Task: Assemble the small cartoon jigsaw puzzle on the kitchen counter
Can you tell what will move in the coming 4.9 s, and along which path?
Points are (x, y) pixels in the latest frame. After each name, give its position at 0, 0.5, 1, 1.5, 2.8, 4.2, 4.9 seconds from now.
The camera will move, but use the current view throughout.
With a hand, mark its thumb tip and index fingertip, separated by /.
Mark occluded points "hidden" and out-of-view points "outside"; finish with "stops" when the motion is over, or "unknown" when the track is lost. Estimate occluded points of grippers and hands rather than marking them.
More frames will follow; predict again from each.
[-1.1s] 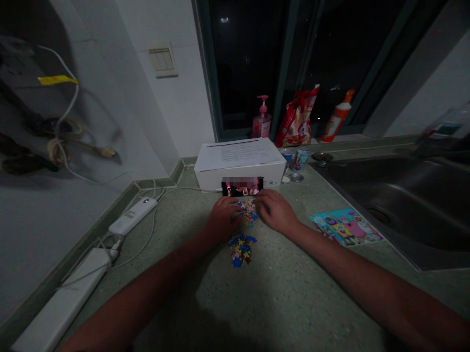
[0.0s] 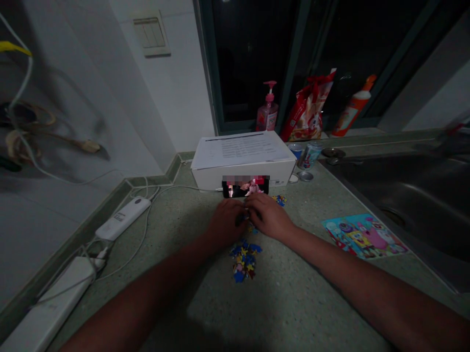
left hand: (245, 220)/(247, 215) (240, 213)/(243, 213) (238, 209)/(241, 205) (236, 207)/(238, 202) (234, 205)/(236, 200) (229, 213)/(237, 209) (231, 211)/(238, 208)

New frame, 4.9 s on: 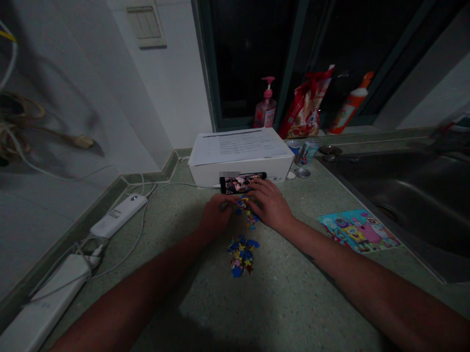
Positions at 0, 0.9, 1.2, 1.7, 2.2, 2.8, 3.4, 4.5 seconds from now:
blue and yellow jigsaw piece: (245, 200) (281, 194) (278, 196) hidden hidden hidden hidden hidden
left hand: (228, 208)/(235, 205) (233, 211)/(237, 209) (236, 215)/(236, 209) (234, 214)/(238, 208) (236, 215)/(239, 208) (236, 215)/(239, 208) (234, 205)/(235, 208) (238, 205)/(239, 207)
right hand: (247, 201)/(245, 197) (286, 192)/(288, 194) (285, 190)/(283, 187) (246, 212)/(240, 206) (248, 213)/(239, 208) (248, 213)/(240, 209) (247, 212)/(240, 210) (249, 206)/(246, 206)

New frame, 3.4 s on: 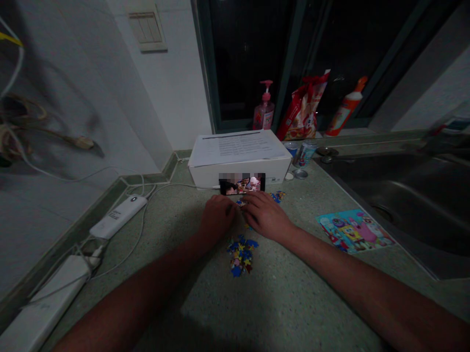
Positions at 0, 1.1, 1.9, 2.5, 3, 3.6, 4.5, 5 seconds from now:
left hand: (233, 206)/(234, 208) (237, 206)/(239, 208) (236, 208)/(239, 208) (236, 209)/(239, 209) (239, 209)/(242, 207) (239, 209)/(240, 204) stops

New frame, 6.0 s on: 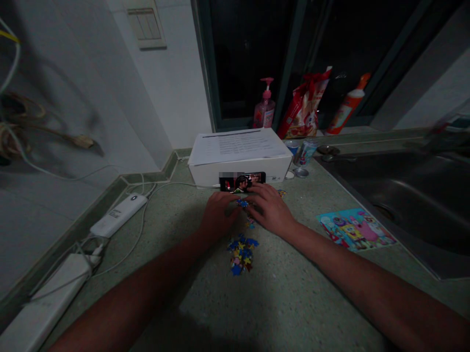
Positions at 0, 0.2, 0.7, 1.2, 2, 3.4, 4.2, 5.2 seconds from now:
blue jigsaw piece: (243, 203) (245, 202) (263, 191) (278, 193) hidden hidden hidden hidden
left hand: (239, 206)/(239, 198) (238, 206)/(239, 199) (234, 208)/(239, 201) (235, 209)/(240, 201) (236, 210)/(239, 205) (234, 204)/(236, 196) (231, 201)/(233, 196) (230, 201)/(233, 196)
right hand: (247, 207)/(244, 201) (248, 206)/(246, 201) (266, 193)/(264, 188) (281, 191)/(283, 191) (248, 209)/(242, 205) (246, 210)/(243, 206) (249, 204)/(249, 200) (235, 246)/(232, 240)

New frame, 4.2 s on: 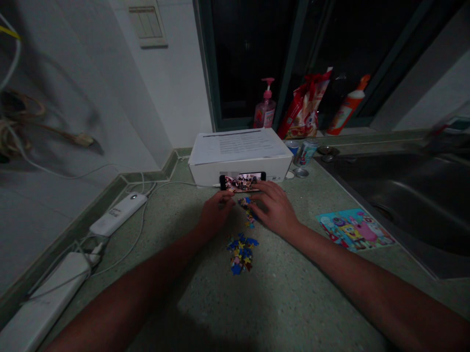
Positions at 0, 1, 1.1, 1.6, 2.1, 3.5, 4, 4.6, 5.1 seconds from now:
dark multicolored jigsaw piece: hidden hidden hidden (251, 195) (251, 199) (243, 205) (242, 205) (244, 204) (273, 178)
left hand: (231, 200)/(234, 196) (231, 200)/(234, 196) (230, 200)/(233, 196) (237, 211)/(243, 200) (240, 212)/(243, 202) (237, 205)/(239, 208) (238, 206)/(240, 209) (233, 200)/(236, 204) (233, 200)/(236, 204)
right hand: (249, 204)/(249, 200) (235, 245)/(232, 240) (235, 247)/(233, 241) (258, 196)/(253, 193) (256, 198)/(251, 195) (247, 210)/(241, 203) (246, 211)/(241, 206) (249, 207)/(244, 201) (277, 181)/(273, 173)

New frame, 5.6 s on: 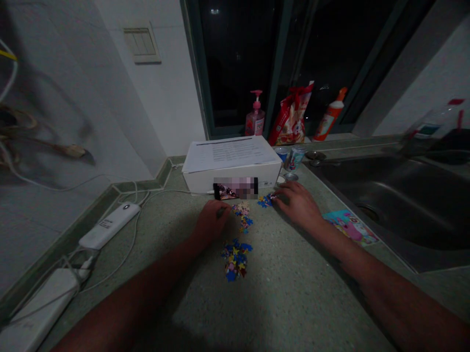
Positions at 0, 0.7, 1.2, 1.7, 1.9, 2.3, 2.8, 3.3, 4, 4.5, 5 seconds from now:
left hand: (228, 208)/(230, 211) (228, 214)/(232, 212) (240, 228)/(242, 227) (242, 232)/(243, 229) (241, 232)/(242, 229) (241, 231)/(242, 228) (240, 232)/(243, 229) (239, 232)/(242, 229) (240, 233)/(239, 232) (236, 227)/(236, 226) (236, 226)/(236, 225)
right hand: (275, 198)/(274, 195) (275, 201)/(272, 197) (253, 221)/(247, 218) (251, 223)/(245, 220) (251, 225)/(245, 222) (250, 225)/(244, 224) (249, 228)/(244, 226) (250, 227)/(245, 226) (246, 236)/(244, 233) (247, 230)/(242, 227) (247, 229)/(242, 225)

